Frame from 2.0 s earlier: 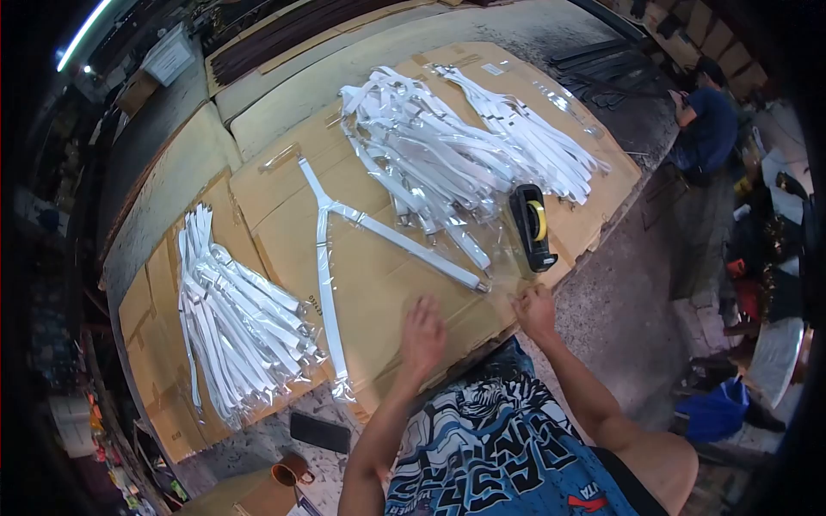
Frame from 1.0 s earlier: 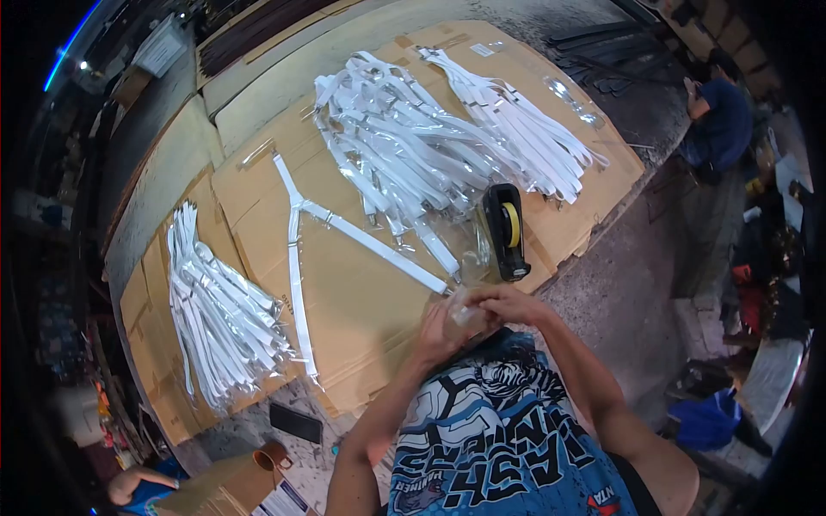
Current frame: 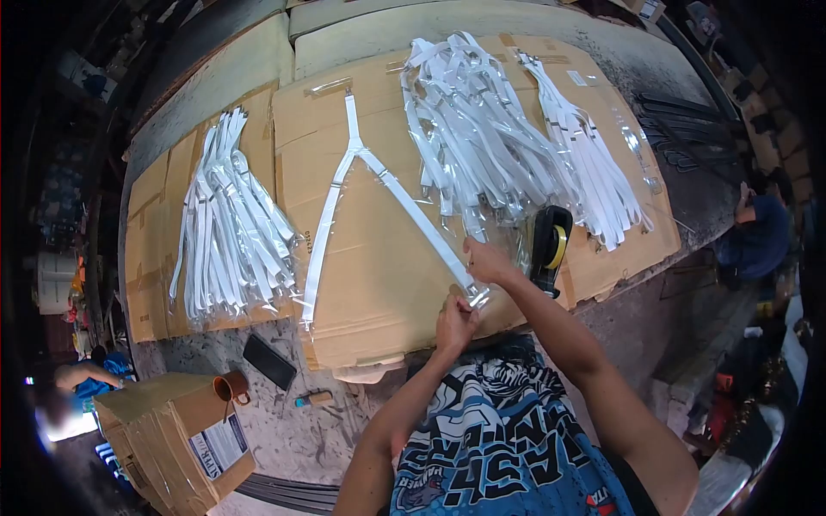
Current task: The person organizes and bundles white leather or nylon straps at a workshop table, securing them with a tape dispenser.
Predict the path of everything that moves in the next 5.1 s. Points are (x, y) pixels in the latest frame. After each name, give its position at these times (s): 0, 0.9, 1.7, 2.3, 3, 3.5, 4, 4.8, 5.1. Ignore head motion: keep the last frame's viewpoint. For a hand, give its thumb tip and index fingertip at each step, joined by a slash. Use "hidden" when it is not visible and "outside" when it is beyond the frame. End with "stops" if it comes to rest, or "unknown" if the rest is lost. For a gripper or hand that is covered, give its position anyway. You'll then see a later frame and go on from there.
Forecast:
left hand: (474, 311)/(462, 303) (462, 279)/(457, 271) (461, 281)/(456, 272) (460, 280)/(456, 272) (459, 280)/(439, 252) (461, 278)/(440, 253) (460, 280)/(448, 258) (450, 266)/(445, 259) (446, 259)/(440, 256)
right hand: (469, 271)/(469, 251) (464, 266)/(470, 254) (553, 280)/(548, 282) (544, 304)/(540, 311) (457, 266)/(465, 253) (449, 261)/(462, 257) (453, 261)/(471, 260) (458, 268)/(474, 264) (456, 268)/(471, 266)

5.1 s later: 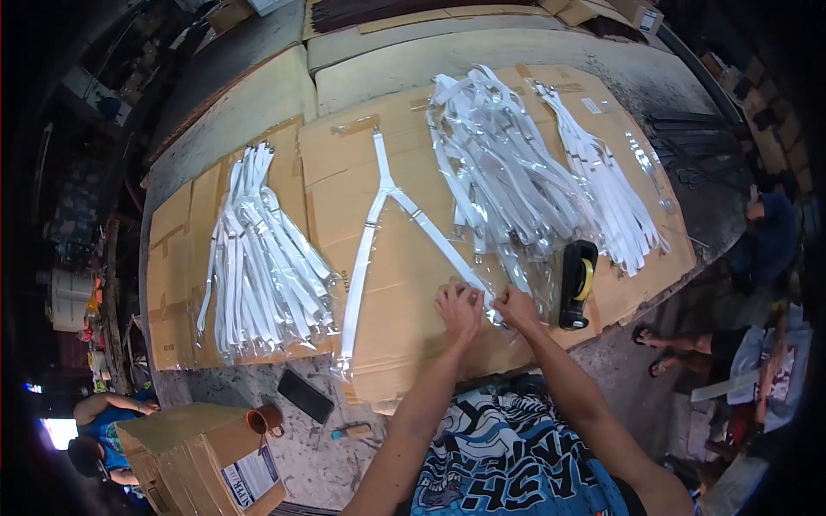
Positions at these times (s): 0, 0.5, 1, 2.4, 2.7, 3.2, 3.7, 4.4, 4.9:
white Y-shaped suspender strap in clear plastic: (387, 186) (383, 185) (384, 189) (365, 221) (376, 212) stops
left hand: (482, 296)/(476, 294) (362, 316)/(356, 307) (359, 327)/(353, 315) (422, 368)/(410, 354) (379, 372)/(361, 357) (371, 356)/(356, 341) (377, 219)/(382, 213) (378, 220)/(378, 218) (376, 219)/(375, 216)
right hand: (491, 304)/(505, 301) (493, 320)/(507, 308) (485, 319)/(497, 316) (433, 338)/(449, 322) (487, 348)/(502, 324) (487, 334)/(496, 317) (392, 218)/(387, 213) (390, 218)/(387, 217) (389, 222)/(383, 219)

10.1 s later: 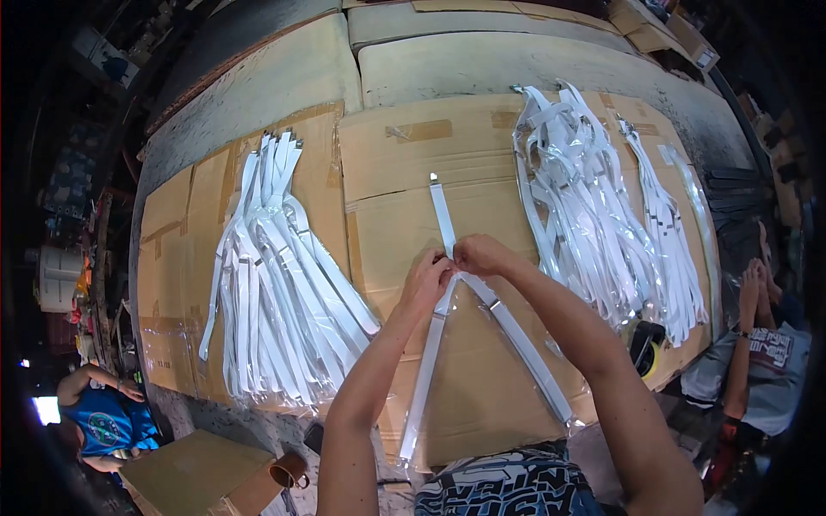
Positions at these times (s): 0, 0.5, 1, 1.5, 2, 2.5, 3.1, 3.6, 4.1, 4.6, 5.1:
left hand: (452, 270)/(451, 264) (455, 272)/(453, 266) (460, 273)/(451, 260) (462, 269)/(449, 254) (462, 275)/(451, 279) (460, 276)/(453, 274) (462, 283)/(460, 276) (464, 288)/(454, 284) (463, 281)/(458, 279) (461, 289)/(460, 275) (461, 296)/(458, 277)

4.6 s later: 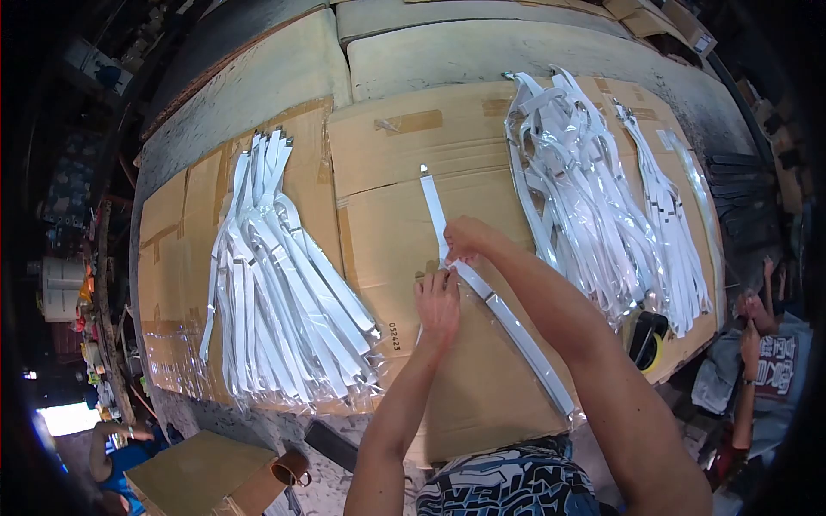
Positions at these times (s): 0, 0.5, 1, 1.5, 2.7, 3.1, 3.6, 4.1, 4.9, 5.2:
white Y-shaped suspender strap in clear plastic: (449, 261) (449, 259) (446, 256) (436, 249) (444, 253) (454, 261) stops
left hand: (455, 283)/(453, 268) (455, 290)/(451, 270) (448, 291)/(448, 270) (453, 287)/(453, 270) (448, 290)/(449, 273) (451, 290)/(453, 269) (449, 291)/(451, 269) (451, 291)/(450, 271) (443, 259)/(436, 259) (449, 264)/(438, 263)
right hand: (450, 262)/(458, 256) (450, 258)/(456, 253) (623, 370)/(626, 369) (640, 386)/(635, 387) (575, 405)/(573, 400) (470, 279)/(464, 243) (454, 266)/(444, 238) (453, 262)/(451, 238) (462, 263)/(473, 259) (458, 266)/(471, 258)

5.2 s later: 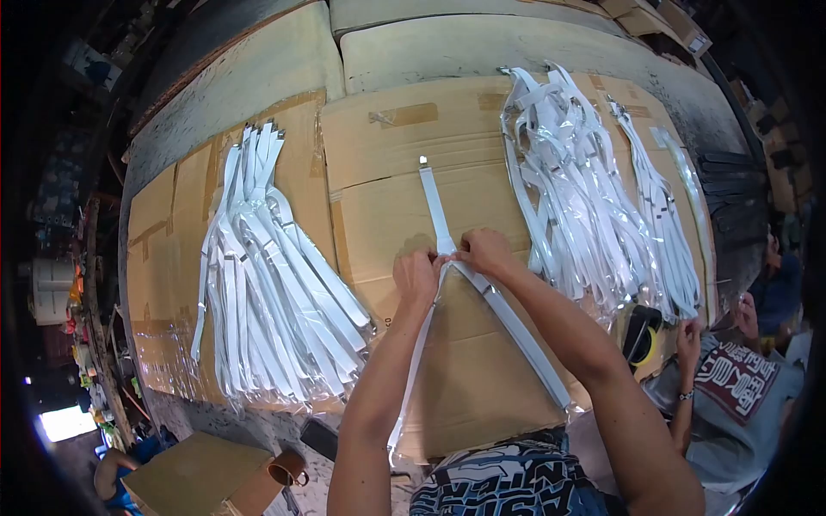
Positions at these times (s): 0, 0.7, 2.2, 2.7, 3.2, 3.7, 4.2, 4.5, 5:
white Y-shaped suspender strap in clear plastic: (447, 252) (445, 253) (156, 277) (135, 251) (239, 198) stops
left hand: (446, 258)/(434, 257) (438, 266)/(430, 263) (327, 507)/(300, 495) (235, 504)/(218, 497) (249, 384)/(224, 375) (391, 429)/(381, 420) (428, 422)/(424, 422) (429, 420)/(423, 421) (436, 422)/(424, 422)

